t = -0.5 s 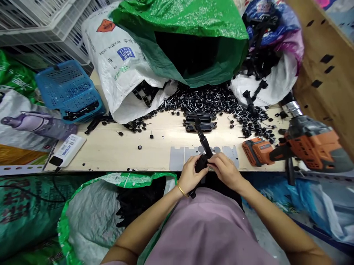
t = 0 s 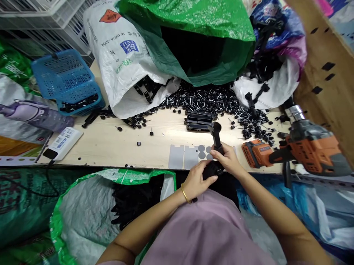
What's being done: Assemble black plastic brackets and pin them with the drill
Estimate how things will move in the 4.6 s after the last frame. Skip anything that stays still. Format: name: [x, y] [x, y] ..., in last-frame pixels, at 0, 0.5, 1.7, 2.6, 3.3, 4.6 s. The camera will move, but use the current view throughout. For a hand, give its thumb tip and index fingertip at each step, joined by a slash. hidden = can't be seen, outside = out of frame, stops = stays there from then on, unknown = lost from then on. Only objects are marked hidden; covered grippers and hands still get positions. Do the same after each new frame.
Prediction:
black hinged bracket assembly: [216, 153] [216, 155] [218, 153] [216, 148] [206, 174] [202, 145]
left hand: [214, 176]/[213, 162] [216, 181]/[214, 165] [206, 169]/[207, 155] [205, 165]/[206, 152] [201, 185]/[198, 174] [208, 150]/[214, 137]
right hand: [212, 151]/[213, 150] [207, 155]/[213, 159] [214, 166]/[215, 173] [216, 158]/[213, 173] [212, 184]/[217, 180] unknown

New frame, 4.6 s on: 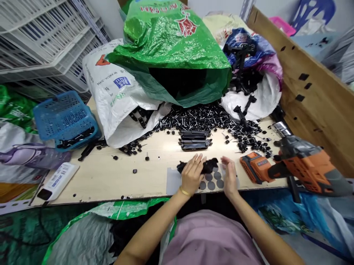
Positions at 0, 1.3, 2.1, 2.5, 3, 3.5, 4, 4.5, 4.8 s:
black hinged bracket assembly: [199, 166] [197, 157] stops
black plastic bracket housing: hidden [205, 127] [224, 165] [224, 175] [215, 175] stops
short black plastic link: hidden hidden [191, 175] [199, 174] [203, 174] [207, 171] stops
left hand: [205, 172]/[209, 158] [170, 139]/[166, 133] [186, 180]/[190, 171] [197, 180]/[198, 172] [206, 175]/[205, 170] [208, 173]/[207, 167] stops

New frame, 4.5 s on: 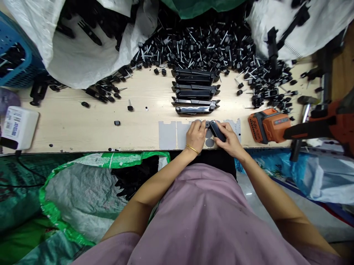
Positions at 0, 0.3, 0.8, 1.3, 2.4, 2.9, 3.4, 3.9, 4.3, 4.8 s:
left hand: [207, 128]/[205, 121] [207, 130]/[205, 122] [210, 128]/[210, 122] [211, 126]/[210, 119] [204, 134]/[209, 124] [203, 135]/[211, 126] [205, 137]/[211, 127] [207, 138]/[210, 129] [204, 137]/[209, 125] [205, 138]/[210, 128]

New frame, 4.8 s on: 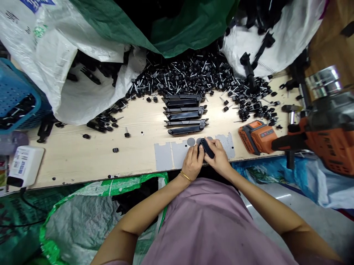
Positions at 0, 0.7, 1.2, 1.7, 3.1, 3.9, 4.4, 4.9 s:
black plastic bracket housing: [207, 148] [207, 148] [206, 149] [204, 158] [180, 149] [187, 156] [199, 166] [201, 173]
short black plastic link: [199, 149] [197, 146] [198, 145] [194, 157] [189, 169] hidden hidden hidden
black forked plastic arm: [249, 72] [249, 72] [249, 72] [249, 72] [248, 68] [218, 149] [217, 137] [218, 141]
left hand: [200, 155]/[203, 146] [198, 154]/[202, 145] [199, 150]/[201, 142] [198, 158]/[200, 156] [187, 156]/[186, 149] [201, 161]/[198, 155] [213, 177]/[205, 170] [206, 183]/[207, 176]
right hand: [205, 154]/[203, 138] [207, 154]/[203, 137] [206, 155]/[203, 136] [206, 165]/[199, 146] [247, 79]/[252, 67] [210, 151]/[206, 149] [212, 141]/[211, 155] [208, 147]/[210, 160]

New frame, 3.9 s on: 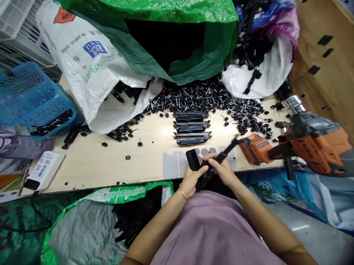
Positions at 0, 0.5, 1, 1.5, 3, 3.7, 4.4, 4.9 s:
black plastic bracket housing: [194, 162] [204, 172] [207, 178] [207, 177] [196, 159] stops
black forked plastic arm: [221, 157] [221, 145] [222, 149] [224, 153] [222, 156] [220, 157] [220, 156] [223, 156]
black-headed metal pin: hidden hidden hidden hidden hidden hidden [155, 122] [174, 157]
left hand: [206, 167]/[203, 163] [218, 182]/[210, 177] [211, 188]/[212, 182] [205, 185]/[209, 181] [190, 165]/[183, 155] [183, 162]/[178, 150] [158, 124]/[157, 119] [174, 160]/[177, 156]
right hand: [215, 156]/[211, 156] [216, 148]/[216, 161] [213, 153]/[214, 166] [216, 155]/[215, 166] [213, 163]/[210, 154] [223, 141]/[220, 134] [219, 150]/[219, 148] [211, 158]/[207, 156]

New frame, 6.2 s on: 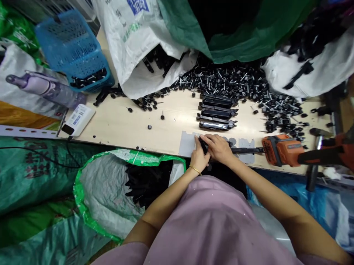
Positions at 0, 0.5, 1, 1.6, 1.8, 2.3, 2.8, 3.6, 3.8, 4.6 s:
black plastic bracket housing: [206, 144] [207, 143] [207, 142] [221, 144] [217, 142] [218, 141] [221, 195] [225, 169] [228, 162] [212, 138]
black forked plastic arm: [241, 151] [241, 151] [241, 152] [251, 149] [251, 150] [252, 148] hidden hidden hidden hidden
left hand: [210, 151]/[197, 137] [210, 152]/[197, 137] [208, 153]/[197, 136] [218, 154]/[220, 138] [225, 153]/[226, 137] [220, 160]/[228, 138] [217, 192]/[227, 180] [250, 189]/[235, 156] [241, 172]/[238, 151] [193, 145]/[189, 128]
right hand: [211, 146]/[201, 136] [212, 147]/[201, 138] [212, 147]/[201, 138] [232, 155]/[236, 142] [231, 152]/[230, 141] [234, 151]/[231, 140] [237, 200]/[240, 196] [243, 161]/[219, 139] [229, 150]/[221, 137] [214, 51]/[218, 40]

